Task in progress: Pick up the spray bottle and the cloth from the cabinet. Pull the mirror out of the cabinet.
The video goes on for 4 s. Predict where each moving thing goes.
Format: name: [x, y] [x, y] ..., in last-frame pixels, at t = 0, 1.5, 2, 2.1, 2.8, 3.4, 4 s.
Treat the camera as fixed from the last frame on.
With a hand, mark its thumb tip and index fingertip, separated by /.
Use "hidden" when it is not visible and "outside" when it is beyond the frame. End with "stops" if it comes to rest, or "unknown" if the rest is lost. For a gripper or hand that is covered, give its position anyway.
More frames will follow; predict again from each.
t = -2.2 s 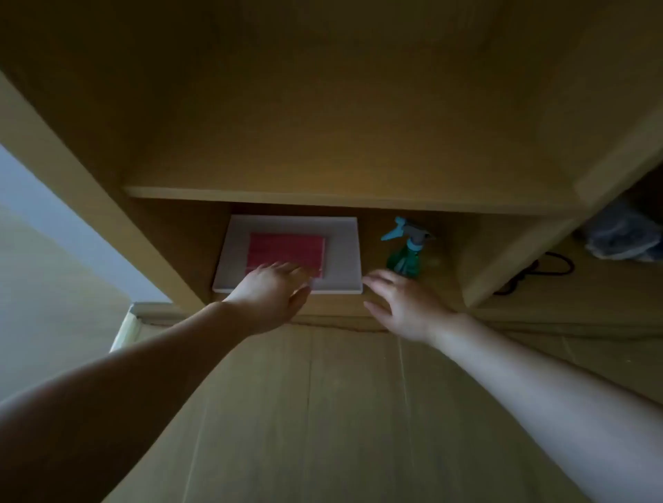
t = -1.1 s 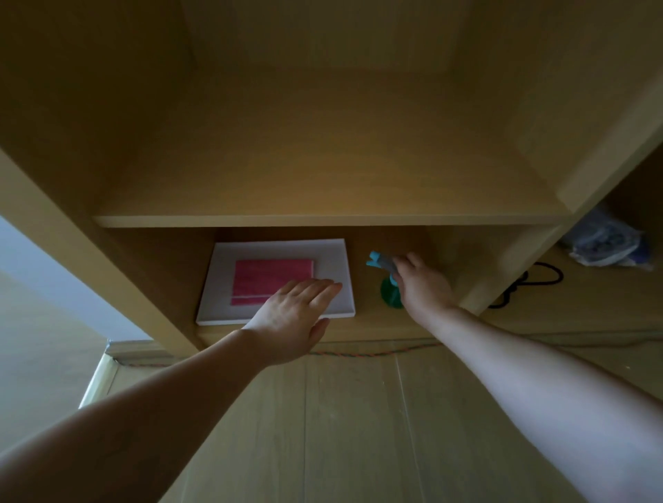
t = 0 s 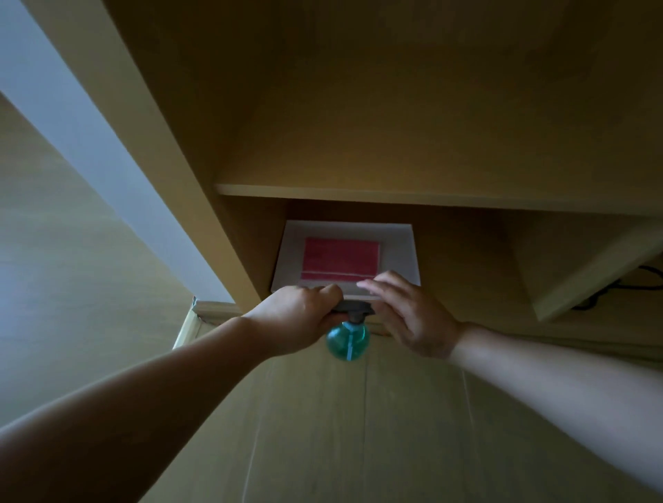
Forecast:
teal spray bottle: [349, 332] [310, 320] [381, 312] [392, 294] hidden hidden hidden
pink cloth: [341, 259] [331, 288] [392, 264] [404, 241] hidden hidden hidden
left hand: [348, 309]/[333, 300] [314, 305]/[306, 301] [376, 287]/[380, 271] [385, 268]/[377, 254] unknown
right hand: [372, 298]/[359, 279] [354, 271]/[344, 265] [404, 258]/[391, 231] [406, 267]/[402, 207] unknown

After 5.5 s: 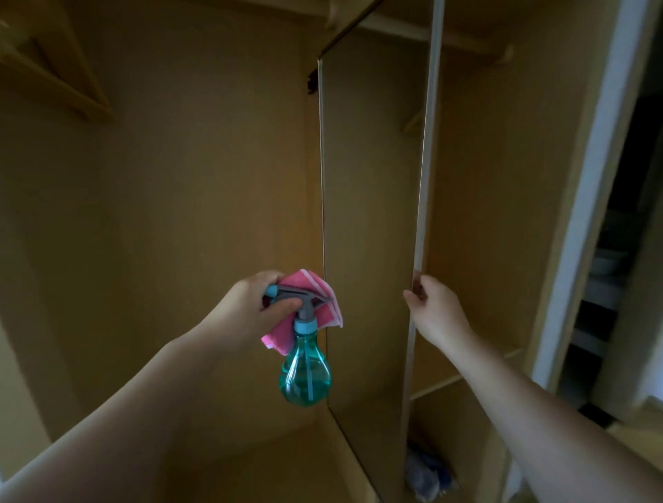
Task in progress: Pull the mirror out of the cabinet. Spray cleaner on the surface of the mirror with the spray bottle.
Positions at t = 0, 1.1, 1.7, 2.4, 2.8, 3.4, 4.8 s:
teal spray bottle: [306, 353] [385, 372] [390, 351] [418, 339] [425, 332] [455, 290] [534, 179]
pink cloth: [300, 310] [372, 322] [378, 306] [404, 292] [401, 287] [397, 294] [393, 219]
tall framed mirror: [373, 259] [396, 264] [390, 253] [379, 251] [428, 250] stops
left hand: [298, 300]/[296, 293] [364, 316]/[362, 300] [377, 298]/[369, 287] [400, 287]/[399, 276] [407, 277]/[398, 265] [406, 256]/[397, 235] [387, 180]/[390, 173]
right hand: [405, 288]/[402, 278] [478, 295]/[478, 280] [479, 281]/[482, 246] [442, 279]/[450, 243] [423, 314]/[423, 295] [443, 259]/[435, 240] [535, 136]/[528, 126]

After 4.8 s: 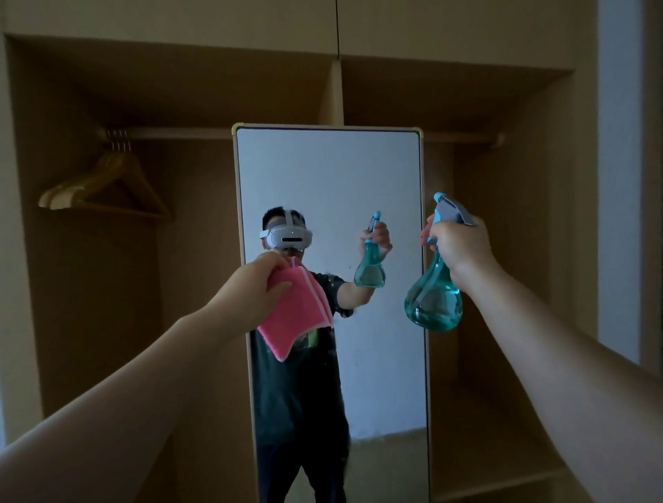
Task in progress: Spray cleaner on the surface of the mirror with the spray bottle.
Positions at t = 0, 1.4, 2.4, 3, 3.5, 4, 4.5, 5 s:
teal spray bottle: [439, 272] [351, 283] [337, 355] [343, 386] [366, 385] [402, 384] [428, 391] [448, 400]
pink cloth: [293, 308] [242, 317] [227, 372] [225, 394] [239, 390] [265, 385] [283, 385] [299, 399]
left hand: [287, 276]/[291, 270] [236, 280]/[236, 274] [221, 336]/[223, 331] [219, 358]/[221, 353] [234, 354]/[235, 351] [258, 351]/[262, 344] [275, 351]/[279, 344] [292, 365]/[297, 358]
right hand: [430, 234]/[427, 225] [334, 240]/[324, 238] [316, 308]/[305, 304] [324, 342]/[316, 333] [346, 335]/[337, 326] [385, 336]/[380, 332] [408, 342]/[402, 340] [428, 352]/[425, 337]

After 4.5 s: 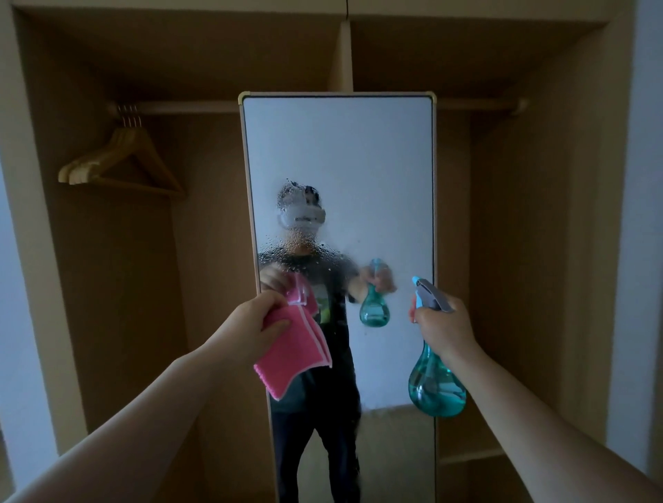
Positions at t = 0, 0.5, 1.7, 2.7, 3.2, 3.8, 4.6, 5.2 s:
teal spray bottle: [434, 358] [455, 366] [445, 438] [382, 437] [362, 443] outside outside outside
pink cloth: [293, 349] [309, 362] [299, 419] [232, 439] [211, 450] [221, 499] outside outside
left hand: [285, 318]/[289, 311] [302, 332]/[306, 325] [291, 387]/[298, 383] [226, 404]/[230, 396] [204, 415]/[211, 406] [216, 460]/[222, 449] [219, 485]/[226, 474] [268, 476]/[272, 472]
right hand: [416, 311]/[410, 309] [436, 321]/[433, 306] [423, 388]/[422, 370] [363, 394]/[351, 385] [348, 399]/[336, 393] [331, 462]/[315, 451] [348, 485]/[336, 468] [393, 487]/[392, 495]

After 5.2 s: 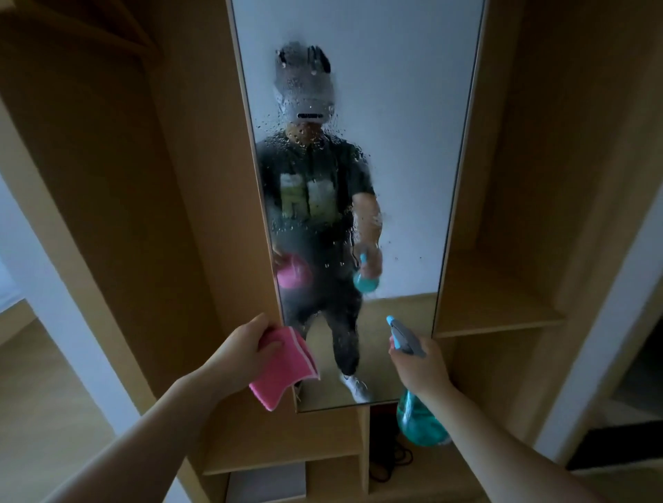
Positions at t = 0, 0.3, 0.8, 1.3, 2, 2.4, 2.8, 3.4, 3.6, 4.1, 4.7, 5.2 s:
teal spray bottle: [416, 394] [435, 392] [463, 403] [464, 412] [464, 447] [463, 440] [451, 443] [414, 445] [395, 445] [376, 456] [367, 481] [397, 483]
pink cloth: [284, 366] [295, 364] [318, 366] [320, 375] [326, 401] [330, 385] [320, 395] [286, 407] [274, 410] [263, 421] [278, 440] [297, 435]
left hand: [278, 340]/[281, 336] [290, 341]/[296, 333] [314, 341]/[320, 332] [314, 351]/[322, 345] [322, 378]/[328, 370] [326, 361]/[330, 354] [315, 371]/[320, 362] [279, 384]/[284, 372] [268, 386]/[273, 375] [260, 398]/[265, 387] [277, 420]/[282, 410] [296, 413]/[303, 405]
right hand: [394, 351]/[393, 357] [417, 354]/[410, 332] [445, 359]/[442, 354] [449, 374]/[439, 358] [442, 409]/[434, 396] [439, 400]/[433, 394] [425, 405]/[418, 397] [388, 408]/[382, 402] [372, 411]/[365, 403] [356, 421]/[347, 409] [353, 447]/[341, 434] [386, 446]/[379, 428]

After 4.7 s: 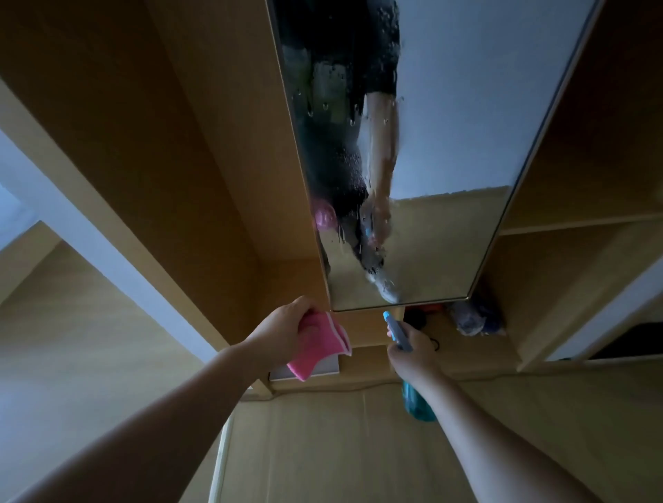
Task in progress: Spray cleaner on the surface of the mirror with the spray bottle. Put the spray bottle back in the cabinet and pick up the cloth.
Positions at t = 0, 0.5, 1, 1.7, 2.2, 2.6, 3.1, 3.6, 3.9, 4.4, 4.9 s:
teal spray bottle: [412, 380] [446, 381] [508, 369] outside outside outside outside [613, 157] [602, 153] outside outside
pink cloth: [317, 342] [337, 338] [386, 326] [575, 293] [550, 302] [641, 261] [630, 211] [605, 186] [598, 185] [656, 170] outside
left hand: [315, 323]/[320, 314] [335, 317]/[342, 308] [382, 300]/[396, 289] outside/[607, 228] outside/[595, 237] outside/[633, 207] [622, 190]/[626, 179] [596, 175]/[596, 159] [587, 177]/[588, 159] [639, 156]/[648, 130] outside
right hand: [396, 348]/[383, 335] [432, 347]/[426, 330] [482, 331]/[479, 320] outside/[637, 152] [647, 212]/outside outside [652, 161]/outside [583, 173]/[583, 173] [578, 166]/[577, 165] [662, 154]/[648, 152] outside

